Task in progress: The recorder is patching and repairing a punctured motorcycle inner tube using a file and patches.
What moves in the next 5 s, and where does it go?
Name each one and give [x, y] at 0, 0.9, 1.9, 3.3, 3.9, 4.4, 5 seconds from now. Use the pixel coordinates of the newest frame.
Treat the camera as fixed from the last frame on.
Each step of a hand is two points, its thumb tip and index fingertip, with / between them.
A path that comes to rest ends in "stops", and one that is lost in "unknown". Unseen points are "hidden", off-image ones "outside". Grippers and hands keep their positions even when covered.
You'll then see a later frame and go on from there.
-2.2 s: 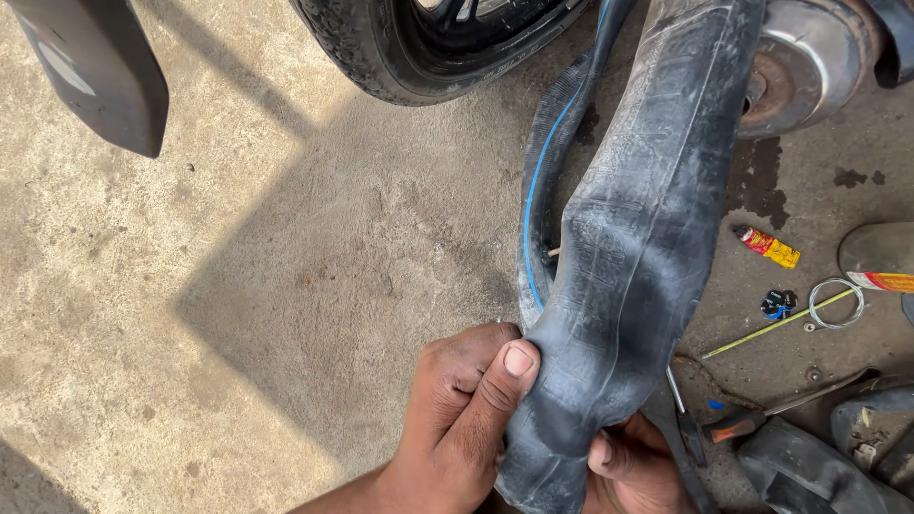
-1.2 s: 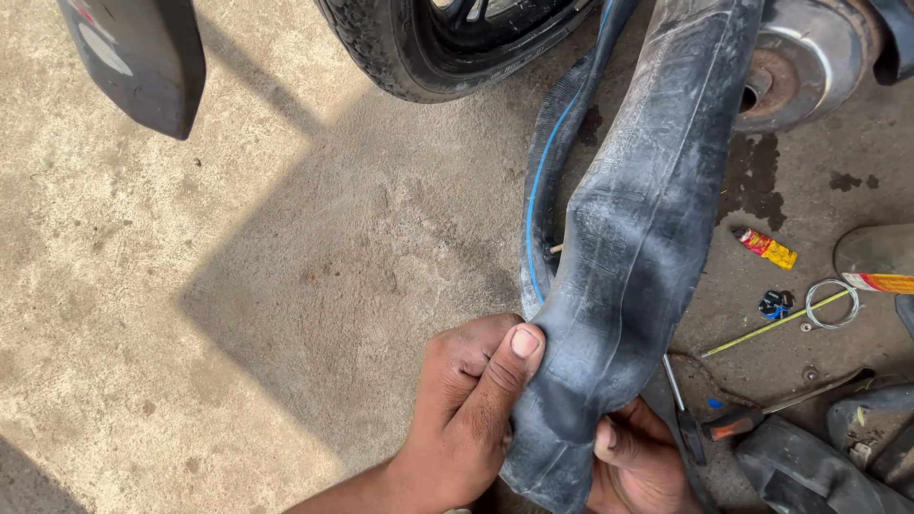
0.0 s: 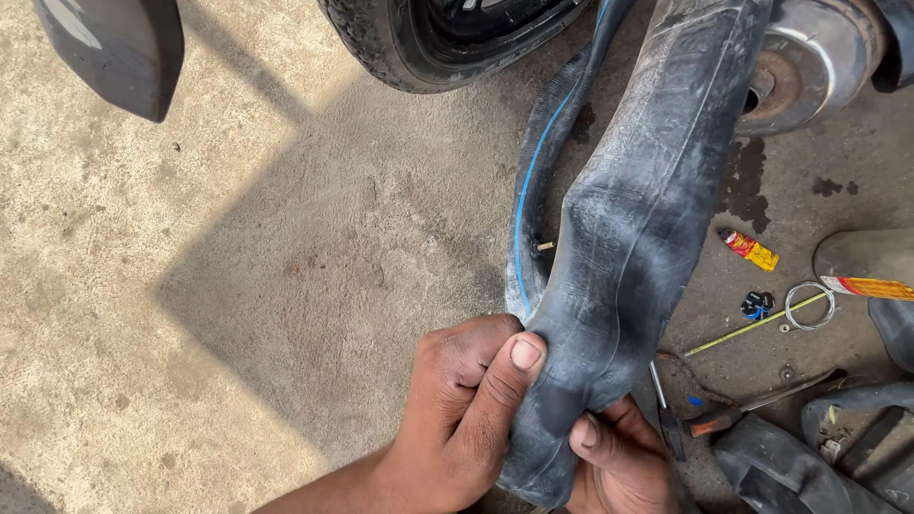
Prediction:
black rubber inner tube with blue stripe: [633, 240] [639, 245] [644, 244] [642, 248] [617, 237] [686, 187] [624, 188]
left hand: [540, 350]/[518, 406] [533, 336]/[551, 394] [532, 334]/[556, 392] [528, 339]/[523, 399] [501, 336]/[496, 379] [552, 496]/[548, 326] [656, 369]/[694, 351]
right hand: [580, 427]/[548, 362] [590, 430]/[547, 363] [590, 427]/[548, 368] [590, 428]/[557, 362] [591, 427]/[565, 385] [607, 443]/[616, 357] [584, 347]/[582, 348]

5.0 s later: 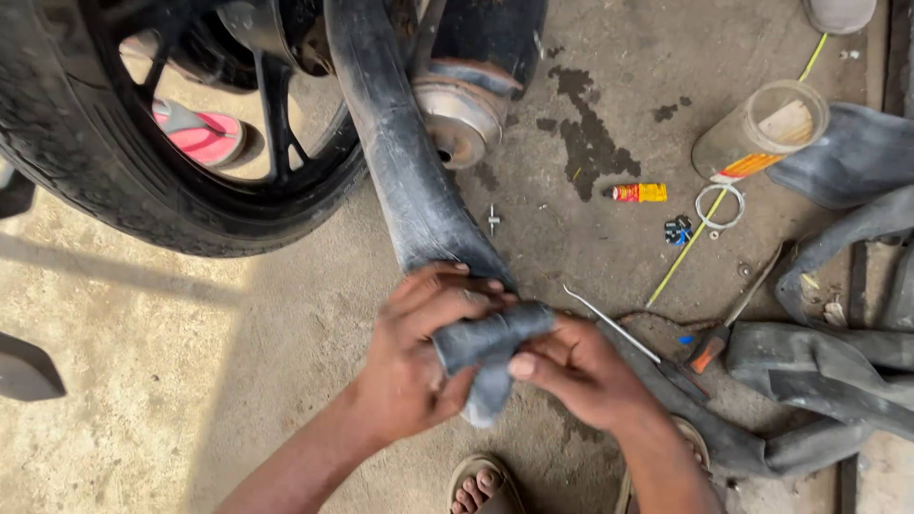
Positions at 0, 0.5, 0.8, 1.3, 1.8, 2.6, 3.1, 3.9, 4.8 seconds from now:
black rubber inner tube with blue stripe: [436, 228] [415, 240] [402, 235] [398, 239] [387, 237] [380, 233] [379, 233] [388, 246] [392, 236]
wooden sanding block file: hidden [571, 334] [566, 364] [535, 372] [506, 359] [513, 347] [502, 351] [480, 279] [540, 368]
left hand: [500, 355]/[513, 327] [466, 317]/[466, 301] [457, 324]/[457, 308] [468, 333]/[459, 315] [446, 340]/[451, 318] [457, 324]/[431, 323] [460, 332]/[427, 335] [458, 344]/[462, 323] [456, 344]/[458, 329]
right hand: [509, 355]/[511, 356] [554, 349]/[581, 311] [565, 346]/[577, 328] [556, 252]/[523, 229] [452, 250]/[446, 247] [432, 251]/[442, 241] [405, 221]/[459, 256] [399, 159]/[438, 195] [402, 190]/[432, 227]

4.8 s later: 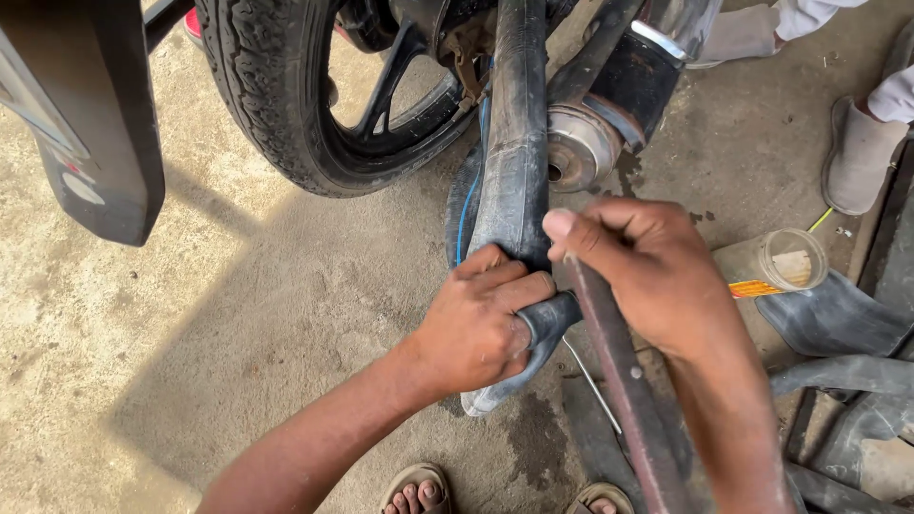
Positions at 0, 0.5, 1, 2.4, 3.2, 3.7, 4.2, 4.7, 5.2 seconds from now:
black rubber inner tube with blue stripe: [511, 221] [508, 218] [516, 221] [517, 226] [498, 230] [503, 240] [515, 280] [519, 297] [523, 300]
wooden sanding block file: [636, 378] [616, 346] [629, 302] [619, 323] [615, 364] [595, 292] [630, 401] hidden hidden
left hand: [533, 337]/[541, 324] [538, 346]/[518, 341] [538, 367]/[519, 354] [532, 364]/[516, 352] [529, 339]/[533, 321] [538, 343]/[540, 334] [513, 377]/[552, 373] [484, 361]/[488, 397] [506, 360]/[503, 387]
right hand: [568, 185]/[568, 226] [555, 206]/[573, 237] [596, 143]/[620, 186] [565, 212]/[606, 258] [546, 208]/[570, 246] [554, 202]/[576, 222] [543, 353]/[563, 349] [545, 438]/[516, 411] [544, 403]/[516, 383]

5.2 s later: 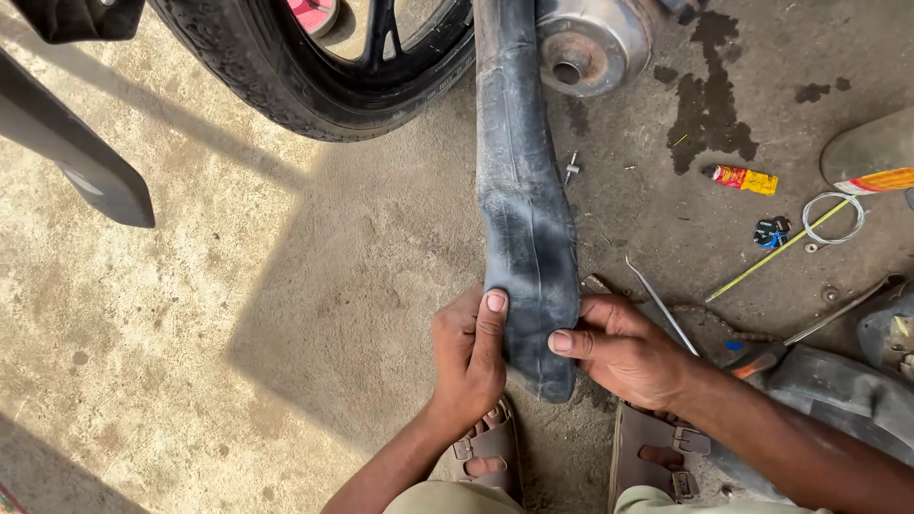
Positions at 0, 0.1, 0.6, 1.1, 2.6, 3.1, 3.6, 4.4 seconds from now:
black rubber inner tube with blue stripe: [528, 228] [531, 228] [416, 235] [385, 237] [428, 255] [424, 263] [436, 249] [439, 230]
small metal valve core tool: [571, 168] [571, 168] [571, 168] [571, 168] [571, 168] [578, 178] [582, 247] [567, 281]
left hand: [501, 296]/[510, 323] [500, 296]/[513, 325] [384, 265]/[433, 275] [524, 242]/[490, 199] [545, 255]/[545, 247] [539, 269]/[538, 262] [534, 280]/[536, 273] [554, 292]/[552, 278]
right hand: [560, 337]/[533, 317] [562, 343]/[532, 319] [576, 406]/[567, 394] [680, 277]/[679, 273] [556, 249]/[559, 244] [567, 214]/[571, 199] [570, 261]/[576, 243] [581, 285]/[571, 272]

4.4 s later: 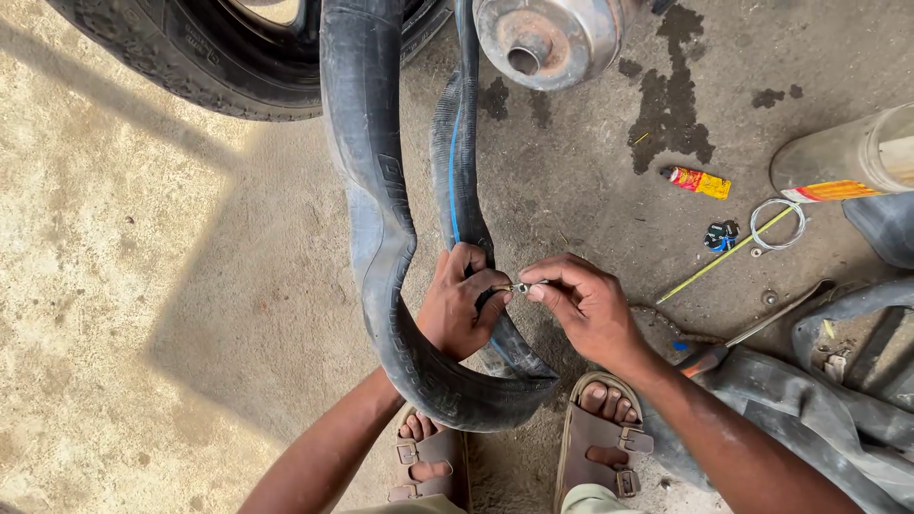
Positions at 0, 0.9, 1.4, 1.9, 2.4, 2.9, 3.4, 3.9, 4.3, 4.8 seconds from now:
black rubber inner tube with blue stripe: [383, 236] [386, 243] [360, 234] [338, 230] [371, 291] [346, 230] [355, 245] [372, 241] [375, 259] [404, 261]
small metal valve core tool: [521, 288] [517, 301] [514, 299] [546, 300] [532, 299] [566, 291] [533, 309] [526, 311] [515, 305] [511, 307]
left hand: [507, 298]/[506, 283] [498, 300]/[504, 292] [493, 309]/[506, 295] [492, 296]/[493, 291] [493, 298]/[495, 293] [498, 294]/[497, 283] [500, 310]/[498, 305] [498, 313]/[499, 307] [498, 316]/[498, 311] [498, 321]/[500, 315]
right hand: [535, 291]/[526, 277] [537, 313]/[538, 298] [523, 290]/[542, 303] [525, 301]/[529, 292] [517, 294]/[536, 307] [529, 302]/[540, 293] [515, 319]/[526, 295] [504, 329]/[511, 315] [506, 321]/[514, 307] [509, 306]/[518, 318]

